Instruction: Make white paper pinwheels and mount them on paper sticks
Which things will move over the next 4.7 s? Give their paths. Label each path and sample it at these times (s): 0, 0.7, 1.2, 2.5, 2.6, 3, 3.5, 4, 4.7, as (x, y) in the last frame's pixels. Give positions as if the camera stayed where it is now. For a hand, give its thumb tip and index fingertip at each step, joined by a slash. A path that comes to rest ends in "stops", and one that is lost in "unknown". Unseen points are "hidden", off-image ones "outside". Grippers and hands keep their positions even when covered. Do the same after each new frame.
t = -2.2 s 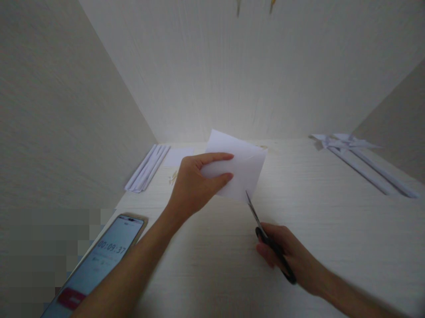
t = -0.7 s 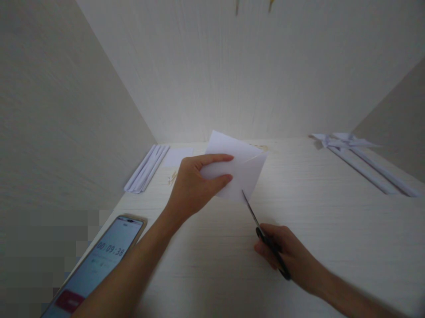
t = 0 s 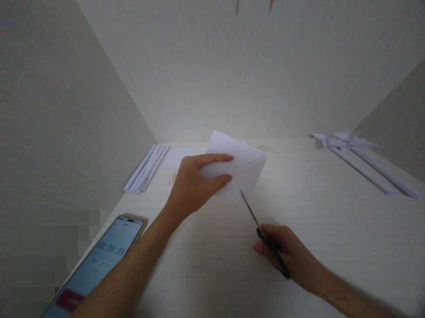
white paper square with diagonal slits: (235, 167) (241, 173) (244, 176) (243, 176) (243, 176) (243, 176) (243, 176) (242, 176) (247, 180)
left hand: (230, 176)/(230, 159) (237, 183)/(237, 164) (239, 187)/(242, 168) (239, 187)/(240, 168) (239, 187)/(240, 169) (238, 186)/(240, 168) (237, 187)/(240, 168) (238, 186)/(239, 168) (242, 191)/(245, 173)
right hand: (249, 245)/(269, 254) (249, 244)/(265, 253) (249, 246)/(261, 249) (249, 243)/(264, 253) (249, 243)/(264, 253) (249, 244)/(266, 255) (248, 243)/(266, 254) (247, 243)/(265, 253) (252, 243)/(262, 253)

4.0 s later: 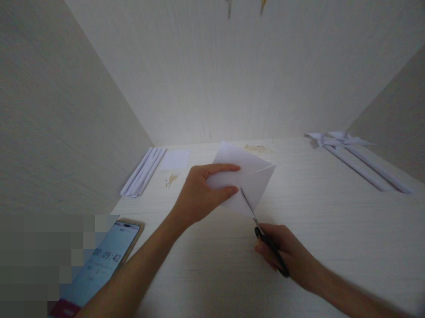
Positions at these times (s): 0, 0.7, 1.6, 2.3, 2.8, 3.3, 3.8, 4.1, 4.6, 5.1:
white paper square with diagonal slits: (242, 178) (246, 181) (252, 187) (252, 187) (252, 187) (251, 186) (251, 186) (251, 186) (241, 189) (234, 180)
left hand: (237, 188)/(238, 170) (242, 193)/(244, 174) (247, 202)/(251, 182) (247, 201)/(251, 181) (245, 201)/(250, 180) (246, 201)/(250, 180) (246, 200)/(249, 180) (246, 200)/(249, 180) (237, 186)/(226, 153) (226, 180)/(221, 159)
right hand: (248, 245)/(266, 254) (253, 245)/(263, 254) (256, 244)/(258, 252) (254, 243)/(261, 253) stops

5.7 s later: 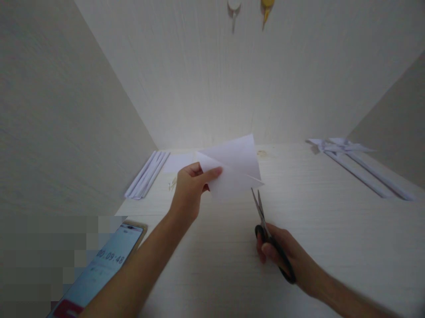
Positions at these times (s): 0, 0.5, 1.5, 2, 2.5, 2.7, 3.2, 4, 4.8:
white paper square with diagonal slits: (232, 168) (249, 185) (235, 157) (239, 165) stops
black-handled scissors: (265, 231) (295, 208) (265, 234) stops
left hand: (224, 168)/(220, 169) (249, 195)/(245, 200) (234, 173)/(231, 178) (237, 178)/(235, 185) stops
right hand: (259, 245)/(264, 256) (273, 209)/(272, 214) (256, 249)/(272, 261) (254, 245)/(271, 261) (256, 246)/(271, 260) (257, 246)/(270, 259) (255, 246)/(269, 260) (254, 245)/(269, 260) (250, 246)/(268, 258)

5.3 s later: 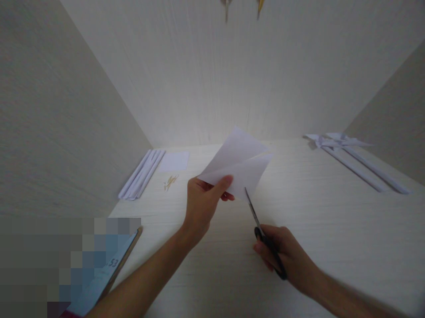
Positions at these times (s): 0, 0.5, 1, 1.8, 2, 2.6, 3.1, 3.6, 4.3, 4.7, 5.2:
white paper square with diagonal slits: (237, 165) (237, 165) (243, 172) (242, 173) (245, 175) (248, 178) (248, 178) (248, 178) (247, 178) (245, 180) (232, 184)
left hand: (234, 177)/(232, 183) (235, 178)/(232, 185) (238, 182)/(236, 191) (239, 184)/(237, 192) (242, 186)/(239, 194) (242, 188)/(239, 198) (243, 190)/(240, 199) (243, 190)/(240, 199) (245, 189)/(240, 197) (232, 178)/(232, 177) (223, 182)/(222, 184)
right hand: (247, 244)/(266, 255) (245, 244)/(265, 255) (246, 242)/(265, 255) (246, 241)/(263, 254) (247, 238)/(263, 252) (246, 239)/(262, 252) (246, 237)/(263, 250) (246, 236)/(264, 250) (245, 235)/(264, 249) (246, 238)/(264, 252) (245, 249)/(266, 255)

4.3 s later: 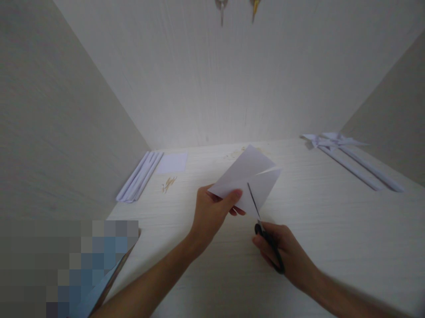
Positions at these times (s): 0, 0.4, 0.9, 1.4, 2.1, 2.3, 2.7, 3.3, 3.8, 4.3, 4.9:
white paper square with diagonal slits: (247, 179) (245, 181) (232, 185) (227, 159) (238, 168) stops
left hand: (245, 190)/(241, 198) (232, 180)/(232, 178) (223, 184)/(222, 186) (226, 173)/(219, 179) (236, 180)/(229, 189) stops
right hand: (246, 236)/(264, 250) (246, 239)/(265, 252) (245, 250)/(267, 255) (252, 245)/(262, 251) stops

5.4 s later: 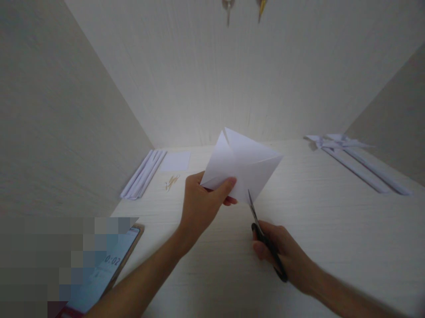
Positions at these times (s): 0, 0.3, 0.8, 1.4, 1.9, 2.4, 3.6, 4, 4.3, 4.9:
white paper square with diagonal slits: (239, 166) (240, 166) (240, 166) (239, 166) (238, 166) (237, 167) (245, 176) (244, 176) (247, 178) (246, 179)
left hand: (237, 179)/(232, 187) (236, 179)/(231, 188) (235, 180)/(233, 193) (235, 179)/(232, 190) (235, 179)/(231, 188) (235, 181)/(229, 190) (240, 188)/(236, 199) (241, 188)/(237, 198) (242, 191)/(237, 202) (242, 192)/(237, 203)

